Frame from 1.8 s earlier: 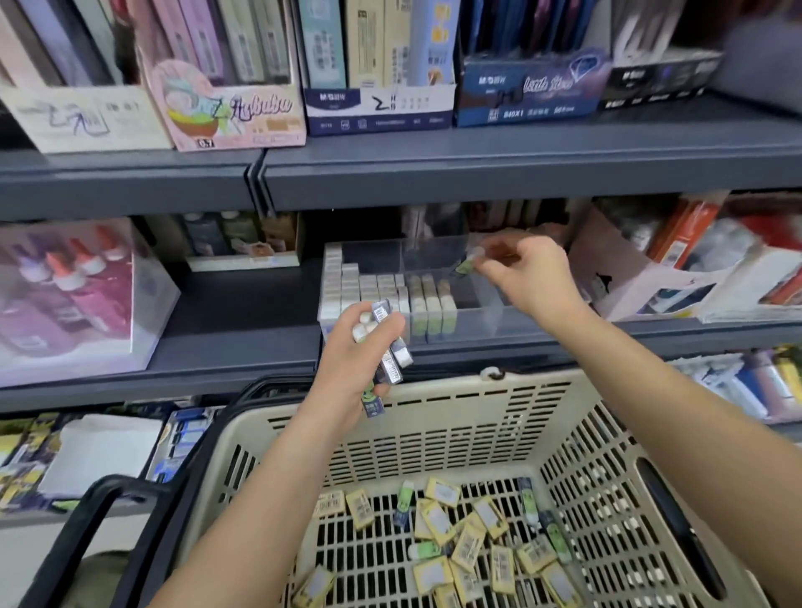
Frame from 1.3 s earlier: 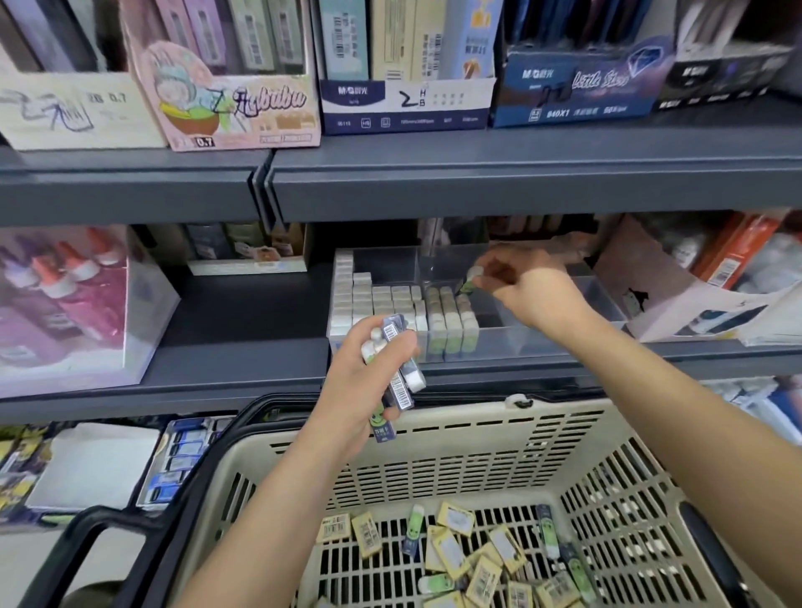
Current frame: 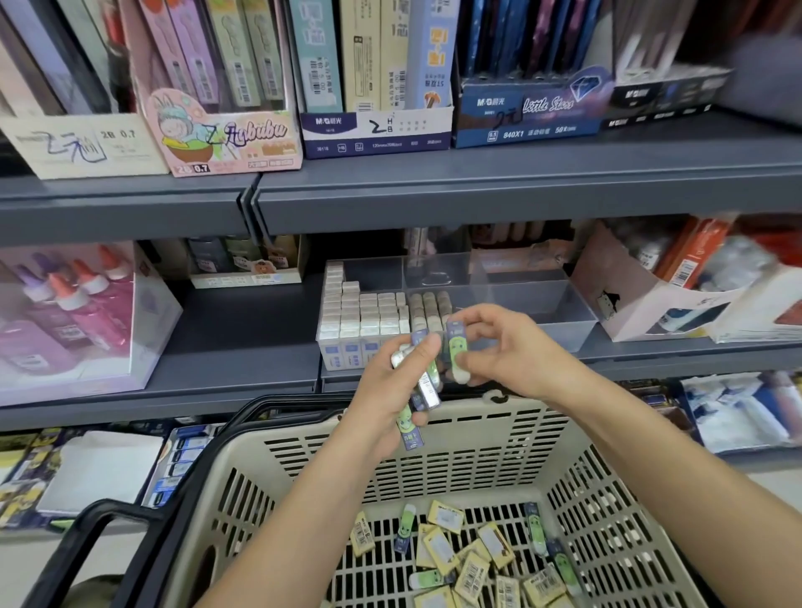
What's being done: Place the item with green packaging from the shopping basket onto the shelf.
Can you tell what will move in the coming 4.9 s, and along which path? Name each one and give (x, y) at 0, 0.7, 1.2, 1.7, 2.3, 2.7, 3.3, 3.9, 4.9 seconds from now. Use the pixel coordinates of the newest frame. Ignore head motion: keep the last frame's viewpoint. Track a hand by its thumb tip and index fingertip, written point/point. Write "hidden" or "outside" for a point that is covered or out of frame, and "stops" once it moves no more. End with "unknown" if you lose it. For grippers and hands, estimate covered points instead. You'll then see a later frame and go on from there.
bunch of green and navy erasers: (417, 382) (400, 380) (400, 381) (401, 380) (403, 384) (404, 381) (410, 377) (415, 376) (418, 377)
green-sleeved eraser: (459, 352) (462, 333) (465, 337) (462, 337) (463, 337) (464, 337) (464, 337) hidden hidden
left hand: (444, 337)/(436, 342) (422, 340)/(416, 346) (423, 340)/(415, 344) (424, 339)/(417, 342) (425, 341)/(416, 341) (427, 340)/(421, 345) (433, 335)/(427, 341) (435, 316)/(428, 331) (414, 326)/(426, 338)
right hand: (451, 357)/(440, 323) (460, 323)/(456, 324) (464, 317)/(464, 326) (460, 321)/(463, 324) (460, 320)/(456, 325) (462, 322)/(463, 334) (462, 321)/(463, 333) (415, 392)/(433, 360) (444, 340)/(440, 329)

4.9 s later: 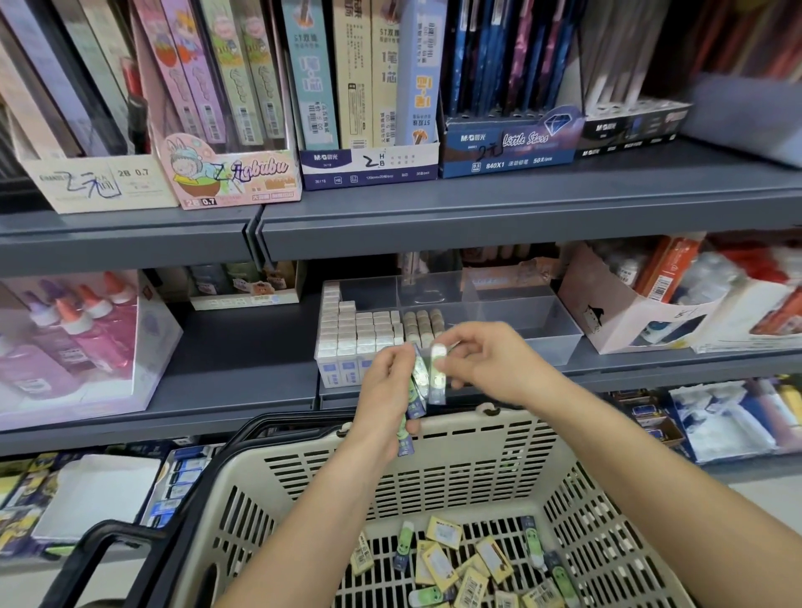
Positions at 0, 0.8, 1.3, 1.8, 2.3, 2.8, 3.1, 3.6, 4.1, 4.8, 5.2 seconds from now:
green-sleeved eraser: (437, 374) (455, 337) (456, 337) hidden hidden hidden hidden hidden hidden hidden hidden
green-sleeved eraser: hidden hidden hidden (423, 370) (468, 308) (453, 330) hidden hidden hidden hidden hidden
green-sleeved eraser: hidden hidden hidden hidden hidden hidden hidden (429, 357) (443, 336) (453, 324) hidden
left hand: (408, 343)/(420, 354) (398, 345)/(412, 357) (403, 342)/(415, 358) (412, 336)/(423, 349) (412, 336)/(428, 352) (410, 338)/(426, 352) (420, 356)/(429, 353) (424, 330)/(433, 342) (411, 343)/(421, 348) (404, 348)/(414, 350) (416, 359)/(420, 348)
right hand: (437, 356)/(433, 346) (455, 326)/(451, 333) (449, 325)/(459, 337) (416, 375)/(434, 380) (475, 303)/(469, 303) (459, 319)/(458, 332) (462, 312)/(452, 314) (415, 375)/(420, 334) (434, 337)/(457, 327) (464, 313)/(457, 323) (457, 311)/(447, 305)

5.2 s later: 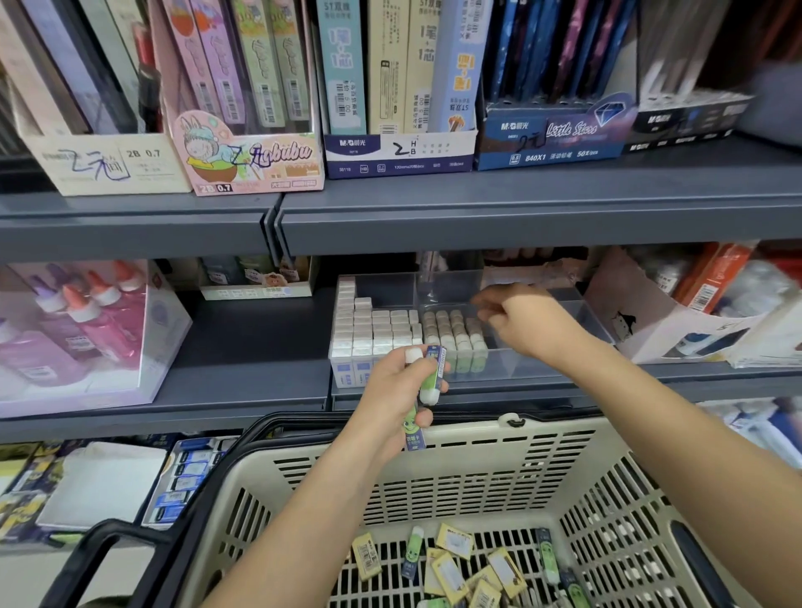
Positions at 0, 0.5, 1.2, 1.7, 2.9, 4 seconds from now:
bunch of green and navy erasers: (425, 389) (427, 396) (418, 404) (417, 400) hidden hidden
green-sleeved eraser: hidden (439, 381) (483, 292) (471, 314) hidden hidden
green-sleeved eraser: hidden hidden hidden hidden (436, 412) (468, 361)
left hand: (435, 363)/(440, 351) (442, 349)/(446, 351) (433, 359)/(438, 362) (433, 353)/(449, 345) (447, 381)/(454, 361) (487, 378)/(488, 365)
right hand: (480, 313)/(468, 305) (445, 405)/(435, 358) (495, 285)/(495, 277) (472, 302)/(475, 301) (521, 299)/(518, 304) (477, 338)/(467, 337)

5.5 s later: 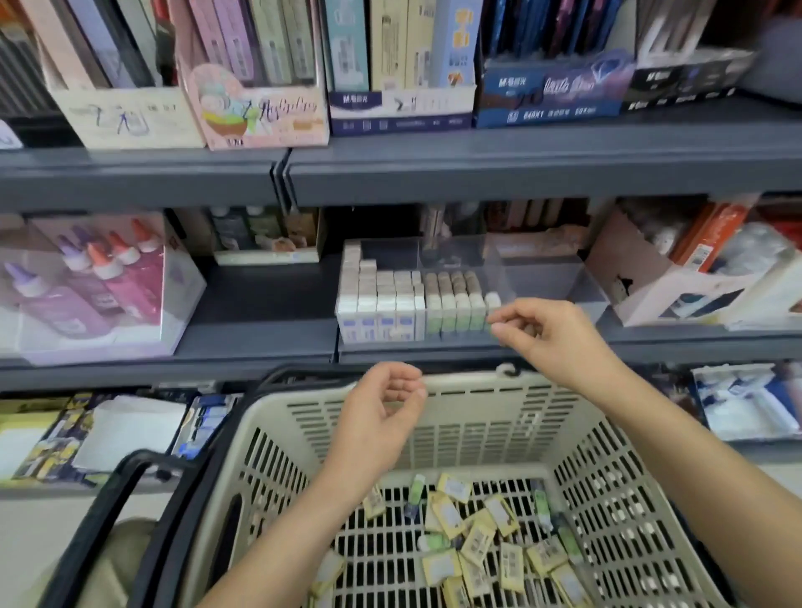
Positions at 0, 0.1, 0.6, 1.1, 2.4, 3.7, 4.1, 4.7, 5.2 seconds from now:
green-sleeved eraser: (415, 495) (415, 495) (415, 495) (417, 489) (409, 546) hidden hidden hidden hidden
green-sleeved eraser: (435, 542) (435, 542) (434, 542) (439, 543) (428, 521) hidden hidden hidden hidden
green-sleeved eraser: (541, 504) (541, 504) (541, 504) (541, 504) (541, 504) (539, 499) (513, 520) (501, 540) (443, 501)
bunch of green and navy erasers: hidden hidden hidden hidden hidden (430, 533) (431, 522) (428, 510) (419, 501)
left hand: (424, 392)/(423, 377) (421, 431)/(420, 417) (417, 549)/(413, 538) (421, 508)/(411, 483) (434, 541)/(430, 532) (454, 526)/(437, 505) (448, 508)/(442, 504) (442, 512)/(437, 496) (439, 493)/(431, 481)
right hand: (491, 326)/(486, 326) (469, 386)/(466, 389) (452, 557)/(443, 539) (454, 554)/(439, 523) (426, 585)/(442, 597) (543, 509)/(529, 484) (505, 539)/(510, 515) (485, 523)/(490, 508) (447, 524)/(449, 511)

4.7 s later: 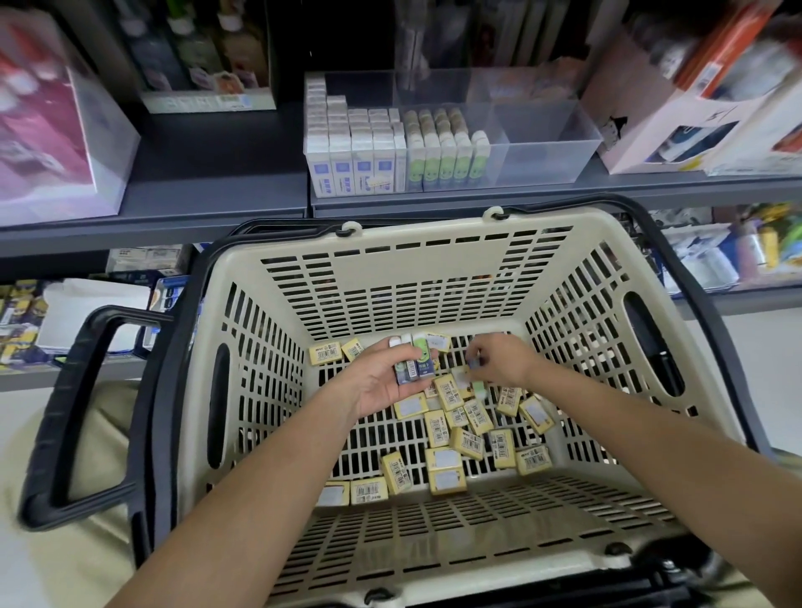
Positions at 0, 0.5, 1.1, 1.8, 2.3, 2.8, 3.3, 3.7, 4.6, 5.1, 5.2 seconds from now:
green-sleeved eraser: (477, 380) (427, 348) hidden hidden hidden hidden hidden hidden hidden hidden hidden
green-sleeved eraser: (533, 380) (533, 380) (533, 380) (504, 379) (465, 334) (513, 164) (486, 103) (476, 114) hidden hidden hidden
bunch of green and navy erasers: (412, 359) (403, 352) (420, 355) (421, 360) (410, 332) (412, 163) (411, 161) (410, 160) (415, 173) (423, 172) (423, 172)
green-sleeved eraser: hidden hidden hidden hidden hidden hidden hidden hidden (486, 87) (474, 125) hidden
left hand: (426, 358)/(420, 347) (423, 342)/(413, 336) (443, 344)/(424, 338) (447, 356)/(427, 339) (437, 328)/(422, 308) (437, 165)/(424, 137) (435, 165)/(428, 143) (432, 164)/(422, 140) (435, 169)/(431, 162) (444, 164)/(440, 154) (442, 166)/(441, 153)
right hand: (463, 369)/(468, 357) (431, 367)/(433, 356) (453, 350)/(454, 348) (513, 396)/(522, 388) (468, 331)/(461, 323) (511, 166)/(501, 156) (478, 111)/(486, 108) (470, 120)/(469, 131) (498, 74)/(489, 70) (477, 108)/(466, 111) (469, 104)/(456, 104)

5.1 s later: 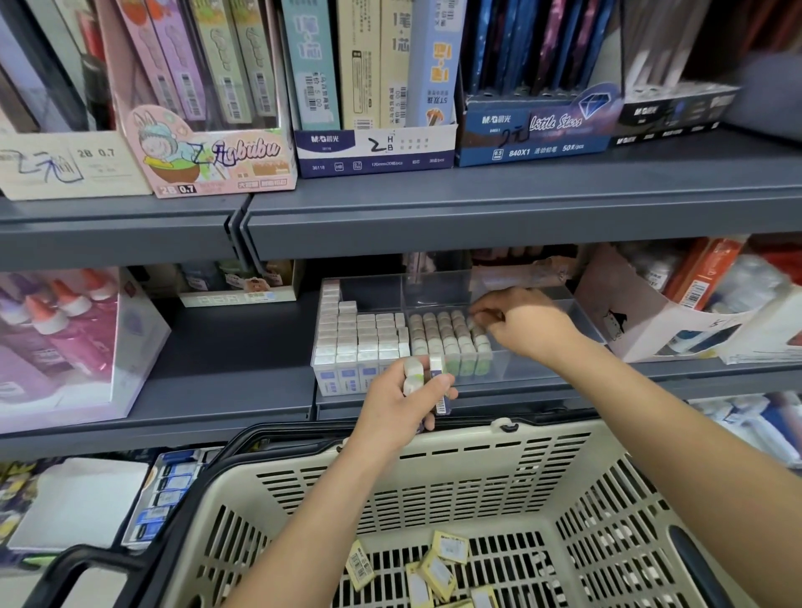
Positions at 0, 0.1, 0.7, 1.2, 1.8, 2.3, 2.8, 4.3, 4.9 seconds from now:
bunch of green and navy erasers: (426, 381) (426, 381) (410, 391) (410, 380) (413, 378) hidden hidden hidden hidden
green-sleeved eraser: hidden hidden hidden hidden hidden (491, 324) (509, 330) (501, 360) (501, 360)
green-sleeved eraser: hidden hidden hidden hidden hidden (410, 385) (417, 374) (500, 317) (501, 326)
left hand: (447, 375)/(443, 364) (445, 376)/(444, 364) (427, 364)/(436, 361) (433, 374)/(434, 364) (436, 390)/(438, 374) (441, 374)/(445, 375) (432, 376)/(428, 378) (455, 392)/(462, 380) (454, 389)/(462, 381)
right hand: (477, 311)/(467, 310) (469, 314)/(457, 310) (486, 283)/(481, 278) (473, 299)/(466, 297) (446, 331)/(430, 321) (504, 316)/(501, 311) (515, 319)/(513, 314) (508, 300)/(505, 298) (501, 310)/(498, 307)

